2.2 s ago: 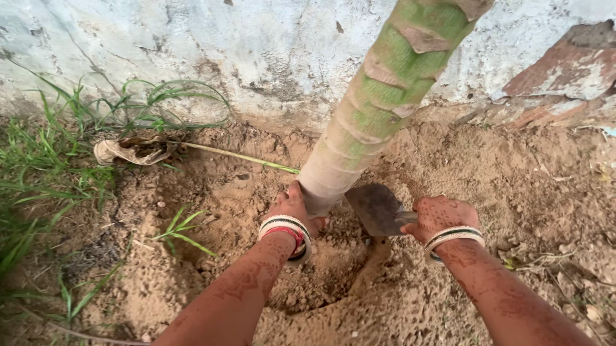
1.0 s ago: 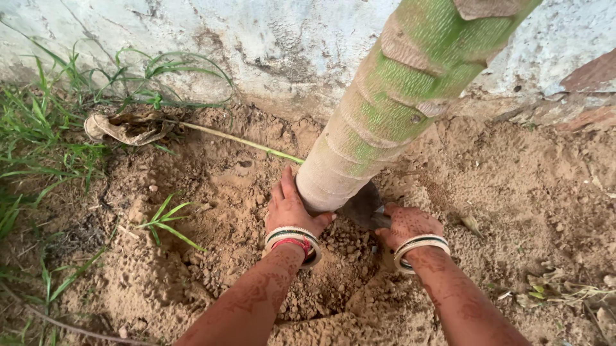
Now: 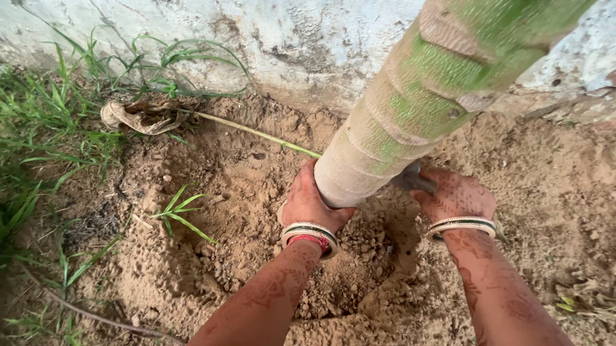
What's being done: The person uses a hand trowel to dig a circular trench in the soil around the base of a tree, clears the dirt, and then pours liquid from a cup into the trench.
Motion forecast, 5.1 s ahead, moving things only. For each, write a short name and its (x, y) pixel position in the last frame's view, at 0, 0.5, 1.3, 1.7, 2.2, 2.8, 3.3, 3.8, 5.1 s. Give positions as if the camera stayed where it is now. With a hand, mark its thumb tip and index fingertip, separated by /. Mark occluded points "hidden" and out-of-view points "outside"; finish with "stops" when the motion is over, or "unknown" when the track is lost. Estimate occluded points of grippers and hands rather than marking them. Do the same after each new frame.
metal hand trowel: (412, 179) (396, 195) (414, 179) (405, 192) (407, 188) (407, 197) (415, 178) (413, 198) (394, 201)
left hand: (353, 210)/(311, 157) (351, 213)/(313, 160) (352, 209)/(313, 158) (353, 210)/(314, 159) (352, 213)/(313, 158) (353, 209)/(313, 156) (351, 212)/(311, 158) (351, 214)/(309, 159) (349, 218)/(294, 167)
right hand: (412, 195)/(422, 172) (406, 211)/(413, 189) (422, 198)/(431, 182) (414, 221)/(420, 202) (413, 219)/(416, 197) (417, 214)/(425, 202) (425, 194)/(428, 184) (431, 207)/(439, 200) (409, 217)/(415, 203)

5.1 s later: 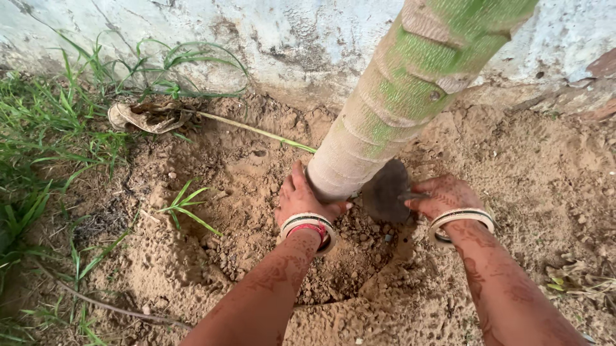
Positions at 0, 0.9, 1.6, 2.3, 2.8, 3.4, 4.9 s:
metal hand trowel: (392, 193) (404, 168) (419, 165) (403, 177) (391, 184) (403, 192) (387, 196)
left hand: (348, 209)/(294, 162) (350, 213)/(298, 164) (351, 214)/(299, 162) (343, 222)/(294, 166) (322, 227)/(294, 166) (323, 233)/(292, 171) (344, 223)/(296, 166)
right hand: (407, 208)/(412, 195) (412, 191)/(418, 178) (424, 186)/(431, 172) (406, 184)/(416, 174) (407, 204)/(397, 184) (417, 211)/(422, 196) (400, 214)/(395, 204)

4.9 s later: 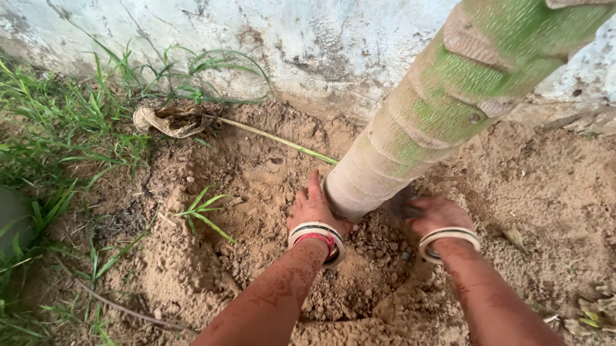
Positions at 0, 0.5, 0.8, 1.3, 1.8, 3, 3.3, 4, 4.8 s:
metal hand trowel: (402, 205) (408, 197) (395, 208) (394, 214) (423, 194) (392, 222) (404, 222) (416, 231) (432, 218)
left hand: (357, 231)/(311, 170) (358, 229)/(311, 167) (359, 228)/(313, 167) (362, 228)/(312, 164) (364, 227)/(314, 161) (376, 233)/(337, 152) (373, 237)/(339, 149) (365, 210)/(339, 149) (376, 226)/(340, 147)
right hand: (415, 224)/(411, 213) (420, 213)/(415, 199) (414, 235)/(410, 209) (428, 241)/(413, 221) (433, 227)/(442, 205) (419, 269)/(403, 241) (428, 261)/(416, 240) (442, 269)/(439, 235) (450, 253)/(452, 228)

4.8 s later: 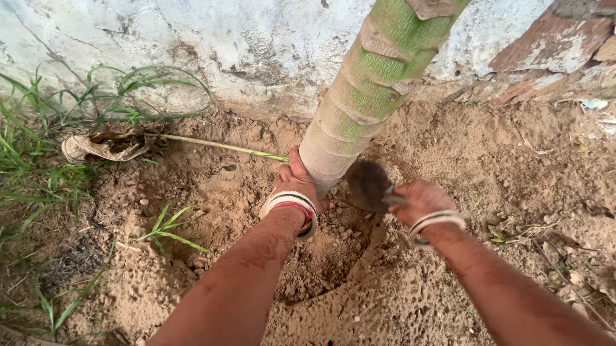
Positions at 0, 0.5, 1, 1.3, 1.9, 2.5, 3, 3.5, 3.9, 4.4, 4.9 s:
metal hand trowel: (374, 189) (363, 219) (353, 212) (358, 201) (350, 203) (364, 190) (360, 181) (367, 177) (363, 191) (372, 199) (379, 194)
left hand: (332, 205)/(289, 143) (330, 209)/(289, 145) (328, 209)/(287, 145) (319, 190)/(288, 142) (318, 193)/(288, 146) (318, 195)/(291, 148) (317, 193)/(288, 146) (319, 195)/(290, 146) (317, 196)/(290, 147) (317, 190)/(292, 142) (331, 204)/(296, 142)
right hand: (393, 213)/(391, 194) (388, 236)/(380, 216) (388, 238)/(373, 219) (378, 227)/(375, 201) (372, 225)/(367, 206) (404, 224)/(382, 216) (378, 206)/(373, 190) (371, 185)/(378, 176) (379, 204)/(382, 203) (379, 202)/(386, 200) (390, 193)/(397, 198)

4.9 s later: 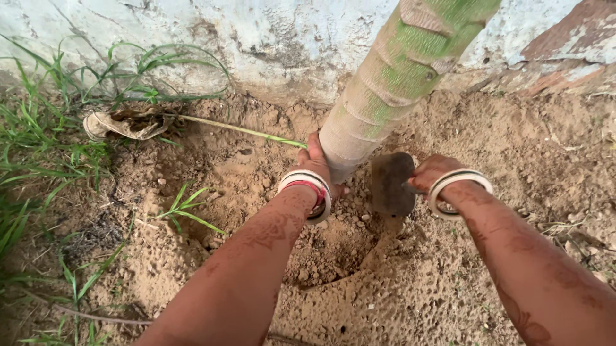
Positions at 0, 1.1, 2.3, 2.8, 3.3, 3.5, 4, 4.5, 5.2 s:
metal hand trowel: (397, 184) (392, 213) (391, 240) (392, 210) (376, 255) (371, 252) (345, 257) (337, 232) (313, 239)
left hand: (348, 192)/(314, 129) (344, 188)/(311, 137) (333, 243)/(330, 221) (348, 237)/(344, 216) (341, 270)/(337, 250) (335, 254)/(334, 234) (317, 259)/(321, 242) (314, 225)/(313, 212) (289, 241)/(288, 222)
right hand: (409, 182)/(415, 188) (409, 210)/(413, 211) (414, 230)/(436, 229) (417, 212)/(427, 211) (415, 258)/(398, 247) (407, 259)/(388, 242) (376, 265)/(356, 241) (368, 245)/(351, 216) (342, 262)/(329, 245)

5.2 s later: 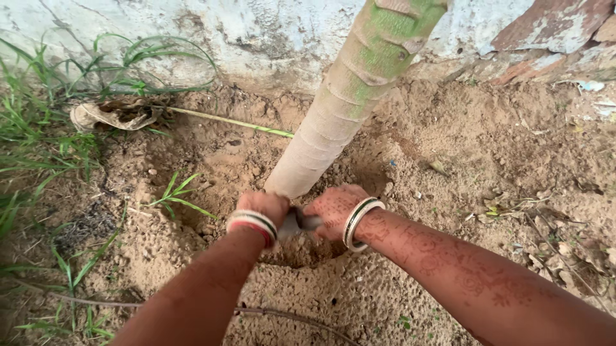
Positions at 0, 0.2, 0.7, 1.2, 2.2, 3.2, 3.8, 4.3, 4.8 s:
metal hand trowel: (295, 222) (281, 239) (274, 218) (264, 229) (235, 172) (225, 211) (217, 209) (220, 193) (224, 207)
left hand: (272, 226)/(271, 208) (258, 226)/(264, 210) (250, 217)/(251, 203) (248, 226)/(255, 217) (185, 199)/(191, 182) unknown
right hand: (322, 242)/(310, 228) (307, 246)/(297, 227) (295, 237)/(291, 225) (288, 247)/(280, 229) (257, 196)/(253, 184) (256, 239)/(247, 224) (248, 231)/(238, 226) (238, 220)/(244, 215) (243, 242)/(232, 209)

